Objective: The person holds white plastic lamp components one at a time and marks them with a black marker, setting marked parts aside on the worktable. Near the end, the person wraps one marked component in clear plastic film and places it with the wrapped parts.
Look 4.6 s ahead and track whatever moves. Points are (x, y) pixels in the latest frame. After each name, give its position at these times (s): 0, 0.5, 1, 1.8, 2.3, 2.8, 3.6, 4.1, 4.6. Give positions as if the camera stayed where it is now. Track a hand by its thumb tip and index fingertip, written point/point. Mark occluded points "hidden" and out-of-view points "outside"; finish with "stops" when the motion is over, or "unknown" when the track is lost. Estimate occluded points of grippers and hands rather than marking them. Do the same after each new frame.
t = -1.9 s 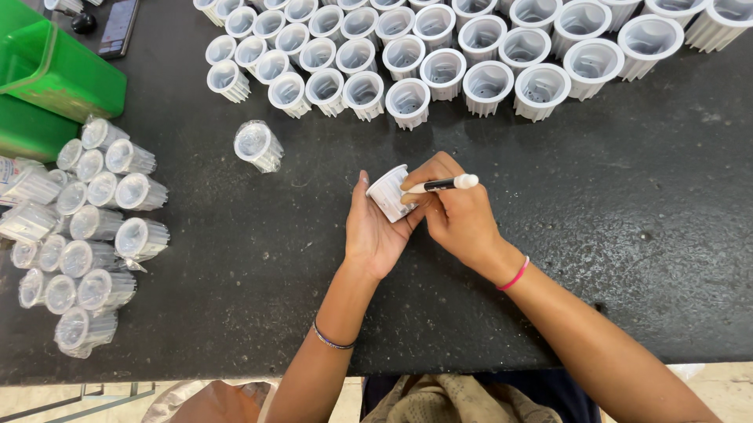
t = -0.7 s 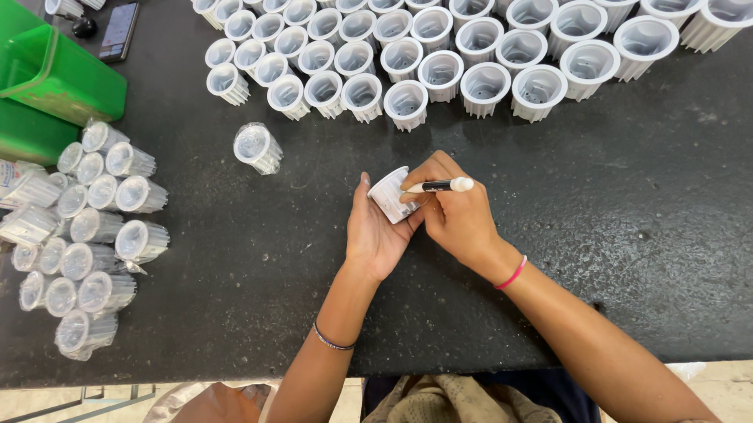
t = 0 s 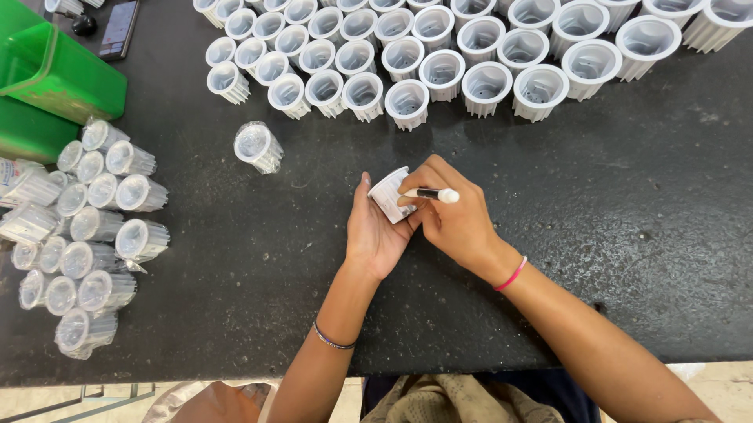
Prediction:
white ribbed plastic lamp component: (393, 195) (396, 194) (400, 193) (402, 193) (404, 191) stops
black and white marker pen: (428, 194) (445, 185) (457, 178) (453, 188) (457, 185) (460, 183) (460, 183) (463, 182) (523, 136)
left hand: (362, 175)/(405, 172) (364, 174)/(408, 171) (367, 173)/(412, 169) (371, 172)/(415, 167) (371, 170)/(416, 167) (372, 173)/(415, 168) (373, 170)/(416, 164) (374, 170)/(417, 164) (370, 164)/(413, 157)
right hand: (427, 201)/(408, 190) (433, 195)/(414, 188) (433, 188)/(422, 185) (439, 194)/(424, 187) (441, 194)/(425, 186) (445, 195)/(427, 186) (446, 194)/(429, 184) (444, 192)/(430, 186) (474, 151)/(479, 144)

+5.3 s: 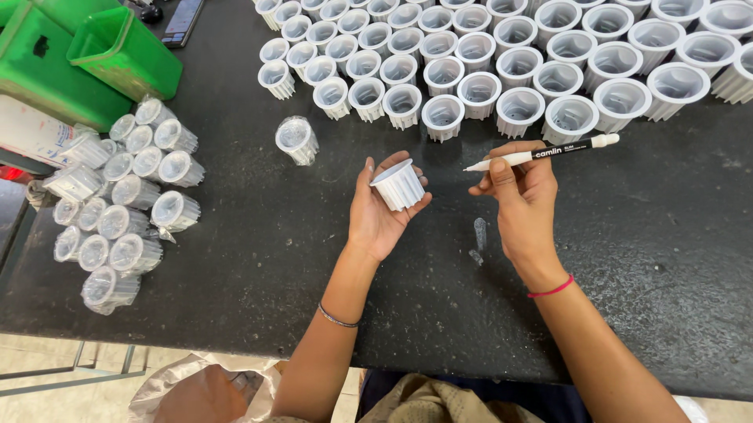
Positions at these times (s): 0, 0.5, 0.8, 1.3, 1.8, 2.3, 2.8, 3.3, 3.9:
white ribbed plastic lamp component: (398, 186) (393, 179) (394, 180) (392, 178) (398, 175) (404, 176) (418, 183) (375, 165) (383, 176)
black and white marker pen: (541, 154) (539, 153) (539, 154) (536, 151) (524, 151) (515, 159) (515, 165) (539, 155) (715, 300)
left hand: (368, 160)/(405, 156) (364, 158)/(393, 148) (367, 160)/(397, 147) (364, 159)/(397, 147) (358, 153)/(407, 151) (374, 157)/(403, 154) (387, 161)/(421, 160) (391, 174)/(357, 147) (376, 166)/(340, 135)
right hand: (495, 160)/(496, 156) (493, 161)/(496, 157) (493, 160)/(494, 156) (492, 159)/(493, 156) (498, 158)/(491, 159) (510, 153)/(494, 172) (509, 155)/(496, 175) (504, 157)/(506, 154) (676, 280)/(673, 269)

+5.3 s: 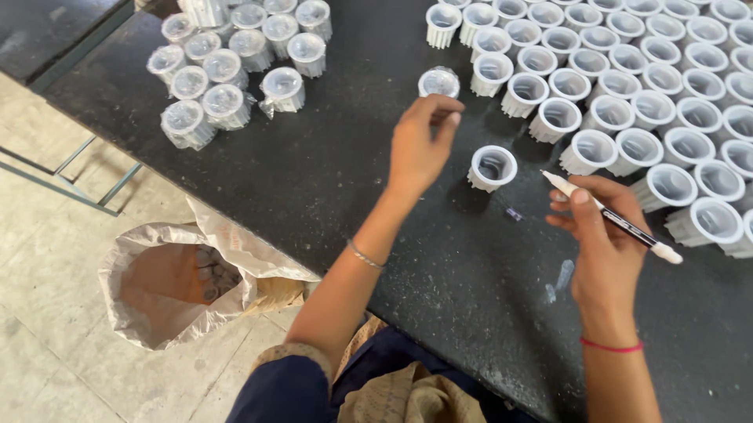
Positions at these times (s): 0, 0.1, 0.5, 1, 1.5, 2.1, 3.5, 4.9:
white ribbed plastic lamp component: (492, 169) (492, 169) (492, 169) (492, 169) (492, 169) (492, 169) (492, 169) (520, 205)
black and white marker pen: (609, 215) (596, 209) (562, 220) (563, 217) (558, 215) (589, 210) (548, 180) (641, 222)
left hand: (455, 116)/(453, 105) (452, 115)/(440, 103) (443, 117)/(419, 111) (464, 141)/(467, 136) (505, 185)/(504, 175) (445, 148)/(452, 154) (191, 236)/(216, 219) (494, 178)/(518, 193)
right hand: (580, 194)/(580, 182) (566, 188)/(566, 178) (537, 203)/(537, 192) (556, 203)/(538, 193) (553, 200)/(532, 193) (562, 197)/(561, 181) (571, 203)/(558, 196) (587, 207)/(598, 198)

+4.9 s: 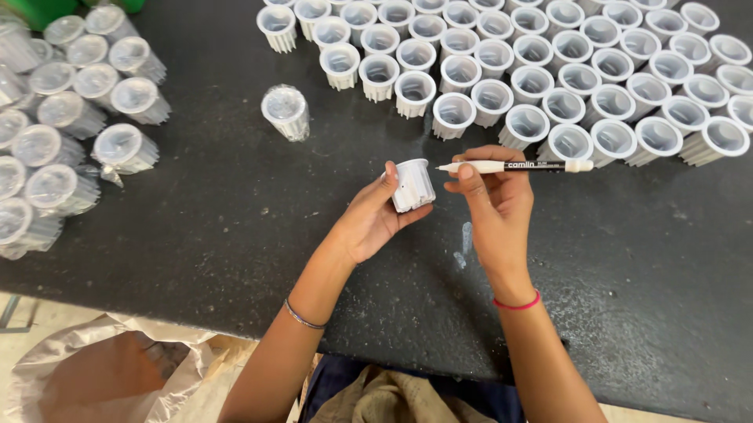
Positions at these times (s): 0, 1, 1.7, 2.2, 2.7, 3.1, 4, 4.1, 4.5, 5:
white ribbed plastic lamp component: (412, 186) (404, 198) (407, 203) (405, 203) (403, 203) (401, 204) (398, 203) stops
black and white marker pen: (513, 167) (483, 182) (470, 184) (460, 189) (455, 194) (451, 195) (447, 199) (453, 194) (446, 198) (447, 193)
left hand: (385, 165)/(416, 169) (370, 163)/(421, 176) (376, 167)/(426, 181) (374, 170)/(421, 183) (370, 170)/(419, 183) (368, 171)/(416, 183) (365, 172)/(414, 181) stops
right hand: (466, 169)/(473, 156) (434, 194)/(439, 180) (433, 195)/(431, 188) (434, 201)/(426, 192) (430, 201)/(424, 193) (428, 202)/(422, 194) (431, 203)/(418, 194) (432, 202)/(419, 194) (427, 202)/(415, 195) (422, 199)/(415, 193)

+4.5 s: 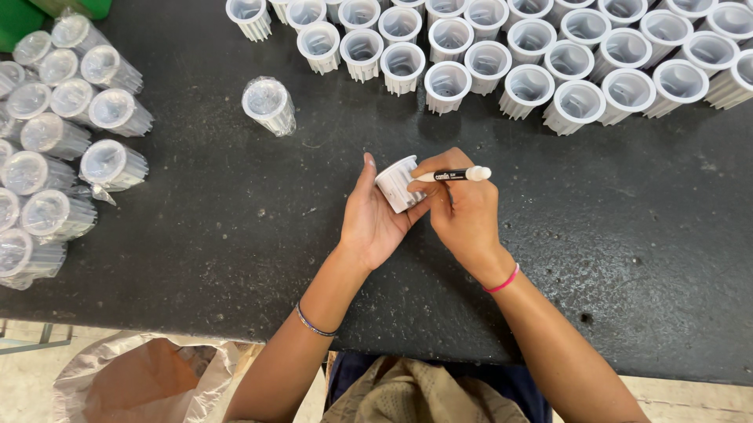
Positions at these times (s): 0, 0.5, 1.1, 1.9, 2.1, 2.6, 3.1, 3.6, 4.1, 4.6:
black and white marker pen: (452, 175) (452, 170) (455, 165) (439, 174) (449, 166) (440, 173) (440, 175) (439, 179) (436, 177) (434, 175)

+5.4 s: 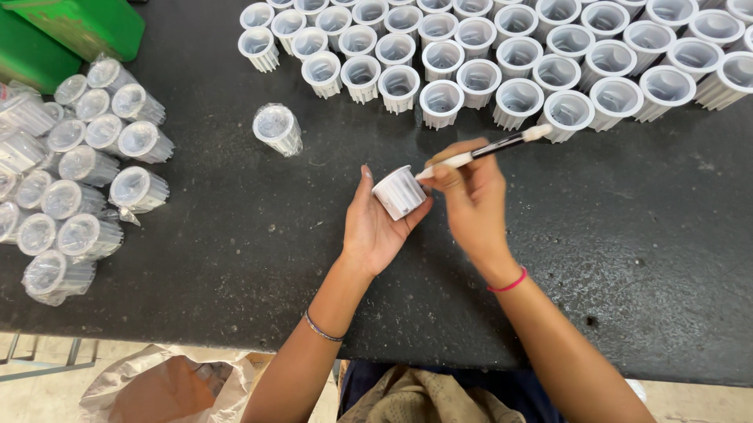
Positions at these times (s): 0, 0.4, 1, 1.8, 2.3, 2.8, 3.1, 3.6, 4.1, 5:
white ribbed plastic lamp component: (399, 193) (393, 189) (391, 186) (407, 190) (413, 185) (411, 181) (411, 181) (409, 182) (420, 188) (412, 188)
black and white marker pen: (484, 152) (497, 136) (501, 133) (482, 152) (490, 133) (484, 132) (480, 135) (476, 137) (471, 147) (460, 159)
left hand: (360, 168)/(409, 171) (363, 167)/(396, 165) (361, 169)/(383, 159) (366, 165)/(411, 169) (382, 169)/(410, 162) (381, 164)/(406, 159) (381, 164)/(406, 159) (382, 165)/(405, 160) (389, 165)/(419, 165) (382, 163)/(416, 165)
right hand: (435, 165)/(441, 159) (463, 144)/(460, 139) (461, 144)/(458, 135) (434, 171)/(432, 155) (458, 150)/(450, 145) (476, 135)/(455, 134) (469, 136)/(450, 139) (464, 140)/(448, 149) (437, 162)/(439, 157) (435, 173)/(431, 169)

